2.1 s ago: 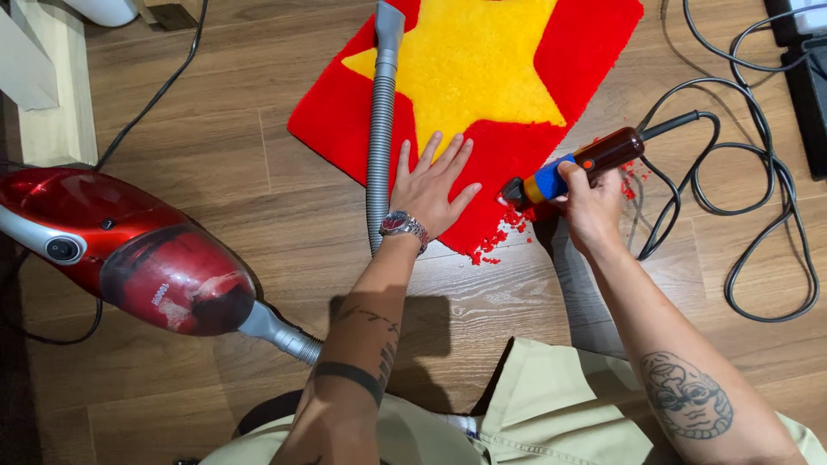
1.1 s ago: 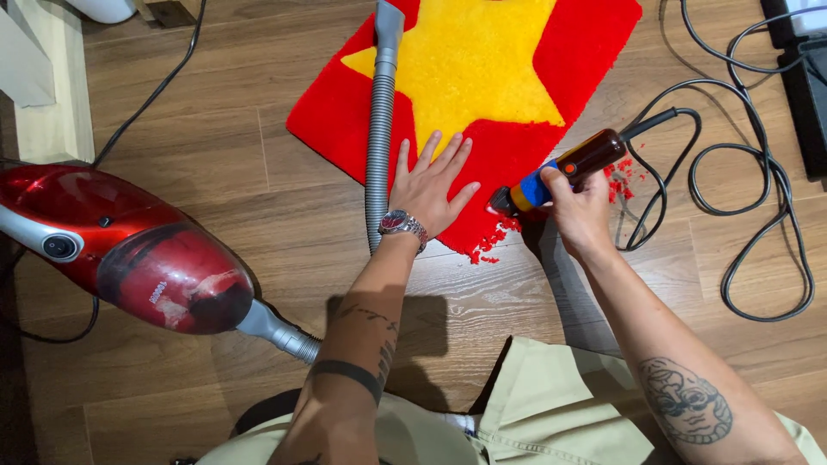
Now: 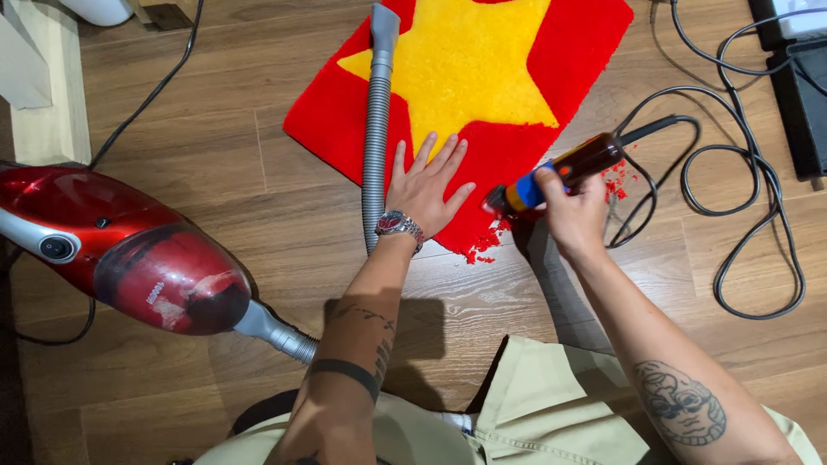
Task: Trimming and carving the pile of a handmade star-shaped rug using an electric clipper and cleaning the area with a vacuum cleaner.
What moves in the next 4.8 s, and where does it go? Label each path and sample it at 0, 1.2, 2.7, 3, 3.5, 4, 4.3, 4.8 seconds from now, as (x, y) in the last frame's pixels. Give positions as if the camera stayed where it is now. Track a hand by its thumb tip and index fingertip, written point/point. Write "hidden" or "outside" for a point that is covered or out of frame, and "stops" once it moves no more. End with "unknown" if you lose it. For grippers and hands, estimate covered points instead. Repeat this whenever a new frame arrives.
corded electric clipper: (556, 176) (531, 199) (531, 160) (544, 151) (533, 157) (513, 173) (537, 156) (523, 165)
left hand: (471, 186)/(466, 146) (469, 184)/(464, 145) (459, 176)/(464, 144) stops
right hand: (546, 171)/(558, 174) (518, 198)/(533, 195) (513, 150)/(532, 145) (528, 139)/(547, 135) (514, 148)/(532, 143) (492, 165)/(514, 160) (519, 146)/(538, 146) (500, 158)/(523, 155)

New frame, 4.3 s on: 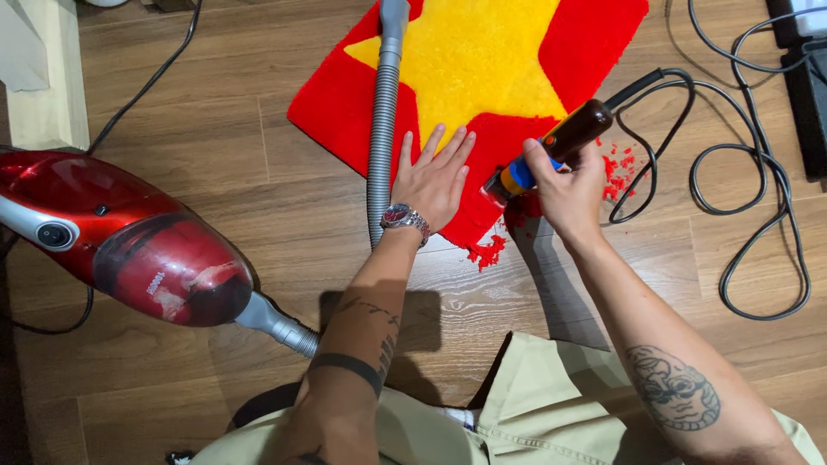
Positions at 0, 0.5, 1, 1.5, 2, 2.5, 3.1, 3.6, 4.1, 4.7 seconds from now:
corded electric clipper: (548, 152) (535, 162) (524, 176) (519, 188) (514, 201) (554, 192) (589, 195) (656, 189) (601, 222) (615, 235)
red handheld vacuum cleaner: (123, 239) (123, 239) (123, 239) (123, 239) (123, 239) (123, 239) (123, 239) (123, 239) (123, 239) (162, 285)
left hand: (464, 168)/(475, 137) (464, 168)/(474, 136) (464, 166)/(475, 136) (465, 166)/(474, 135) (464, 166)/(473, 135) (464, 165)/(473, 134) (470, 163)/(470, 136) (394, 209)/(394, 200) (210, 250)/(199, 250) (130, 263)/(74, 268)
right hand: (530, 142)/(549, 142) (511, 154)/(534, 151) (498, 168)/(520, 164) (491, 188)/(515, 183) (485, 205)/(508, 197) (538, 189)/(556, 186) (612, 161)/(602, 173) (659, 156)/(664, 172) (598, 196)/(599, 212) (624, 200)/(637, 217)

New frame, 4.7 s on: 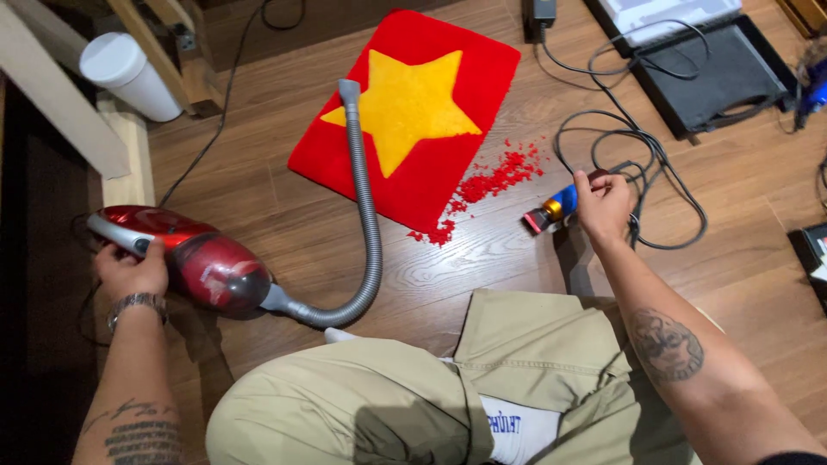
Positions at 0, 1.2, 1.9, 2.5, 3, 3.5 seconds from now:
corded electric clipper: (566, 201) (694, 204) stops
red handheld vacuum cleaner: (185, 258) (410, 230) (422, 217) (394, 223) (364, 229) (364, 229)
gray vacuum hose with nozzle: (368, 220) (687, 193) (696, 254) (724, 270) (728, 292) (766, 323)
left hand: (158, 242)/(114, 246) (393, 200)/(371, 202) (416, 196)/(390, 179) (417, 179)/(397, 160) (466, 207)/(459, 157) (465, 198)/(443, 153)
right hand: (578, 175)/(592, 191) (598, 146)/(598, 151) (577, 213)/(575, 207) (584, 198)/(586, 184) (569, 190)/(568, 179) (581, 210)/(574, 192)

